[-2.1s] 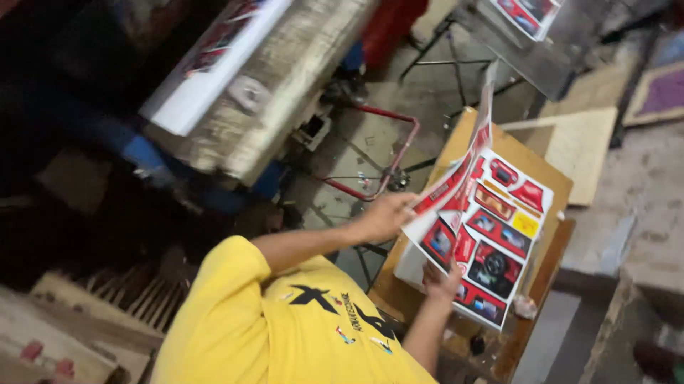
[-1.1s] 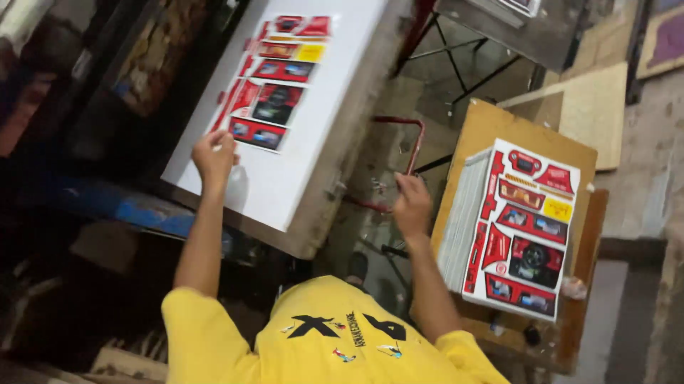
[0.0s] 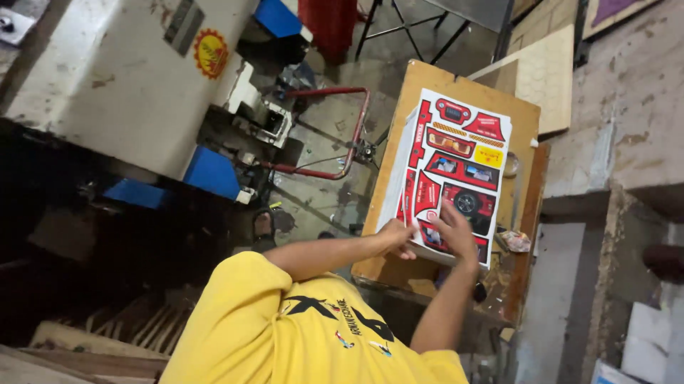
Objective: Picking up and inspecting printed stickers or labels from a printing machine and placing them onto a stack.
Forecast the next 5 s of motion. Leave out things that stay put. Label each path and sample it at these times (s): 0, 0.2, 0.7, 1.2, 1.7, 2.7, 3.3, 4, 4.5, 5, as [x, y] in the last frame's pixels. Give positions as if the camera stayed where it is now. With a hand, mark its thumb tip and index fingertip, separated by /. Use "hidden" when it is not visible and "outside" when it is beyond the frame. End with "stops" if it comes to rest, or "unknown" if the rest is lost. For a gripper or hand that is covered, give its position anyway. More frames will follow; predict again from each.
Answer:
red car sticker sheet: [457, 177] [448, 168] [270, 59] [222, 70] hidden hidden outside stops
red car sticker sheet: hidden hidden [356, 154] [356, 154] [356, 154] [438, 167] [170, 40] [108, 21] stops
left hand: [413, 219]/[411, 236] [397, 204]/[397, 212] [196, 115]/[200, 124] [136, 112]/[123, 115] [240, 167]/[243, 166] [391, 201]/[396, 201] [178, 101]/[181, 109] [147, 143]/[155, 142] [395, 233]/[397, 231] [411, 218]/[409, 227]
right hand: [431, 217]/[436, 198] [462, 231]/[471, 232] [290, 117]/[290, 101] [228, 121]/[226, 103] [407, 203]/[432, 187] [459, 237]/[470, 232] [271, 110]/[273, 96] [386, 188]/[397, 171] [408, 218]/[423, 197] [445, 226]/[472, 211]

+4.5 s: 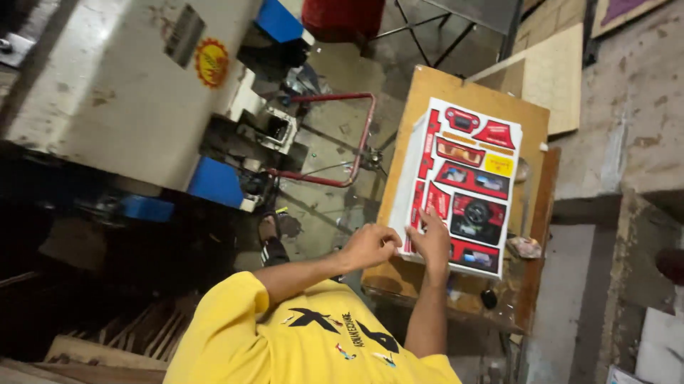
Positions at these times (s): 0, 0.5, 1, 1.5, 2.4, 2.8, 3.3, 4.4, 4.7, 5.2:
red car sticker sheet: [466, 187] [454, 186] [364, 94] [233, 63] hidden hidden hidden outside hidden hidden
red car sticker sheet: hidden hidden [458, 194] [458, 194] [458, 194] [451, 193] [415, 160] outside stops
left hand: [395, 247]/[397, 245] [412, 230]/[410, 239] [293, 146]/[298, 150] [170, 93]/[164, 95] [380, 233]/[381, 224] [402, 215]/[406, 225] [377, 193]/[376, 167] [173, 148]/[186, 151] [356, 226]/[356, 221] [436, 231]/[433, 242]
right hand: [409, 230]/[426, 209] [446, 241]/[475, 227] [375, 178]/[387, 157] [254, 119]/[265, 94] [399, 228]/[416, 204] [415, 219]/[425, 202] [441, 227]/[437, 218] [385, 193]/[386, 176] [414, 235]/[437, 215] [441, 230]/[455, 210]

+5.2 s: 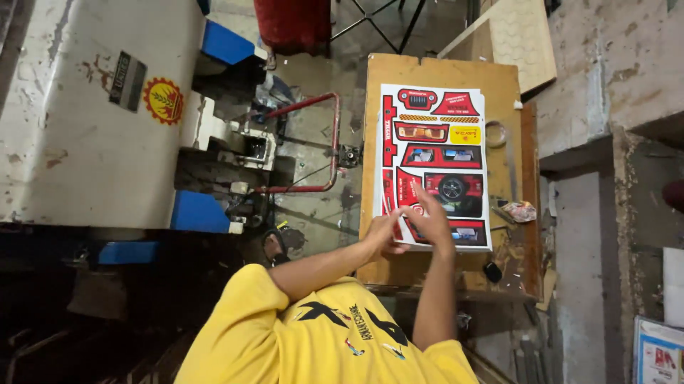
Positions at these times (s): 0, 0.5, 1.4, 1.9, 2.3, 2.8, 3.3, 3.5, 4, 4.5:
red car sticker sheet: [434, 166] [352, 133] [129, 104] hidden hidden hidden outside stops
red car sticker sheet: hidden [446, 167] [446, 167] [446, 167] [437, 165] [420, 162] [268, 79] [241, 108] [163, 99] hidden
left hand: [400, 211]/[403, 223] [317, 188]/[325, 178] [108, 162]/[94, 170] [271, 219]/[274, 211] [385, 231]/[391, 229] [365, 199]/[367, 193] [174, 160]/[184, 167] [146, 160]/[150, 166] [76, 153]/[76, 157] [324, 222]/[328, 220]
right hand: [403, 209]/[415, 184] [394, 197]/[389, 189] [185, 156]/[174, 139] [368, 226]/[387, 198] [389, 214]/[400, 193] [439, 225]/[451, 215] [273, 145]/[275, 126] [219, 155]/[230, 130] [251, 158]/[242, 134] [370, 222]/[381, 195]

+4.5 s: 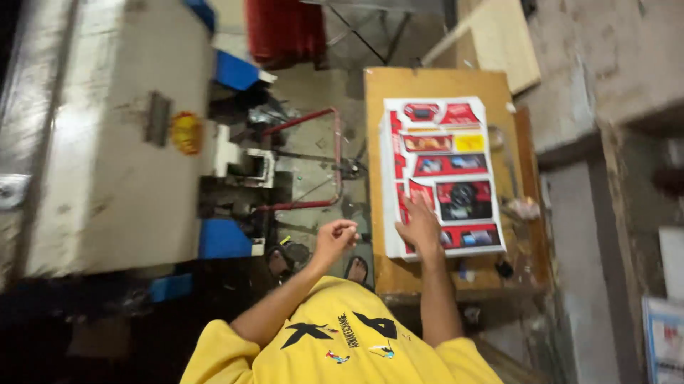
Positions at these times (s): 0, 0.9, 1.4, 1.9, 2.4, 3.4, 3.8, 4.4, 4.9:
red car sticker sheet: [445, 177] [423, 157] [267, 106] [195, 128] hidden hidden outside stops
red car sticker sheet: hidden [469, 175] [469, 175] [469, 175] [469, 175] [424, 143] [271, 102] [189, 146] hidden
left hand: [353, 228]/[356, 226] [405, 205]/[410, 196] [202, 176]/[206, 183] [121, 192]/[111, 198] [335, 233]/[342, 237] [404, 204]/[409, 203] [200, 193]/[210, 202] [118, 209]/[116, 214] [346, 244]/[347, 239]
right hand: [397, 224]/[406, 196] [467, 218]/[467, 213] [286, 167]/[288, 151] [248, 181]/[235, 164] [413, 225]/[432, 199] [461, 213]/[459, 205] [292, 178]/[296, 153] [240, 187]/[235, 167] [407, 242]/[416, 216]

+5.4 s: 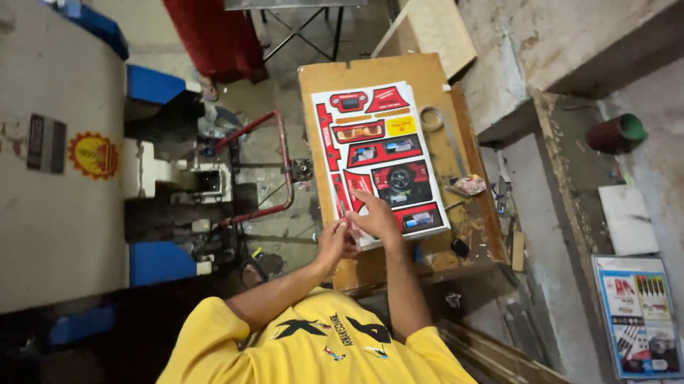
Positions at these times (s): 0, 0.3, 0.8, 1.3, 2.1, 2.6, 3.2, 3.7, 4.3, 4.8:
red car sticker sheet: [379, 165] [383, 156] [224, 111] [133, 150] hidden hidden [22, 170] [22, 170] hidden hidden
red car sticker sheet: hidden hidden [400, 160] [400, 160] [400, 160] [382, 157] [260, 113] [151, 143] hidden hidden
left hand: [346, 226]/[350, 223] [357, 211]/[357, 197] [146, 204]/[158, 205] [67, 213]/[65, 225] [320, 237]/[325, 236] [360, 213]/[369, 229] [176, 196]/[194, 200] [67, 205]/[65, 207] [175, 227]/[186, 225] [362, 238]/[363, 234]
right hand: [350, 211]/[353, 190] [411, 210]/[426, 195] [245, 181]/[243, 158] [149, 202]/[147, 169] [359, 226]/[363, 196] [384, 213]/[395, 188] [284, 183]/[285, 161] [160, 194]/[161, 172] [339, 205]/[354, 177] [364, 218]/[372, 194]

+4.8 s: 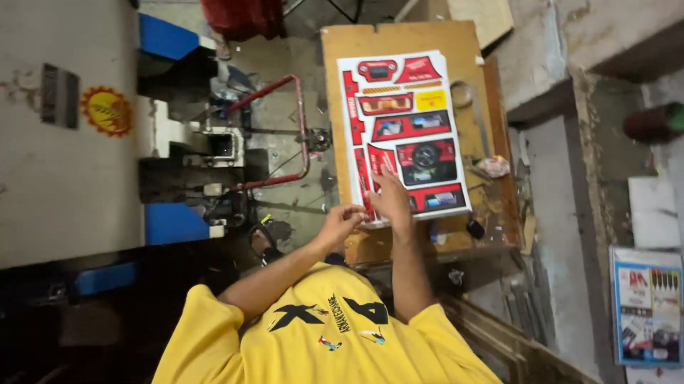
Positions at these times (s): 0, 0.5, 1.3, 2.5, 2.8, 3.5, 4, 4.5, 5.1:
red car sticker sheet: [404, 137] [390, 129] [138, 116] hidden hidden [75, 109] [75, 109] hidden hidden
red car sticker sheet: hidden hidden [301, 128] [407, 133] [389, 128] [162, 92] [113, 117] hidden hidden
left hand: [364, 214]/[366, 210] [367, 195]/[369, 210] [77, 182]/[79, 189] [376, 214]/[381, 211] [376, 194]/[378, 204] [141, 174]/[154, 185] [78, 189]/[76, 195] [270, 208]/[275, 204] [375, 189]/[386, 196]
right hand: [366, 193]/[376, 168] [417, 185]/[433, 166] [169, 156]/[164, 136] [374, 187]/[379, 164] [410, 179]/[426, 156] [230, 148]/[228, 134] [173, 174]/[161, 162] [360, 197]/[374, 173] [403, 185]/[412, 164]

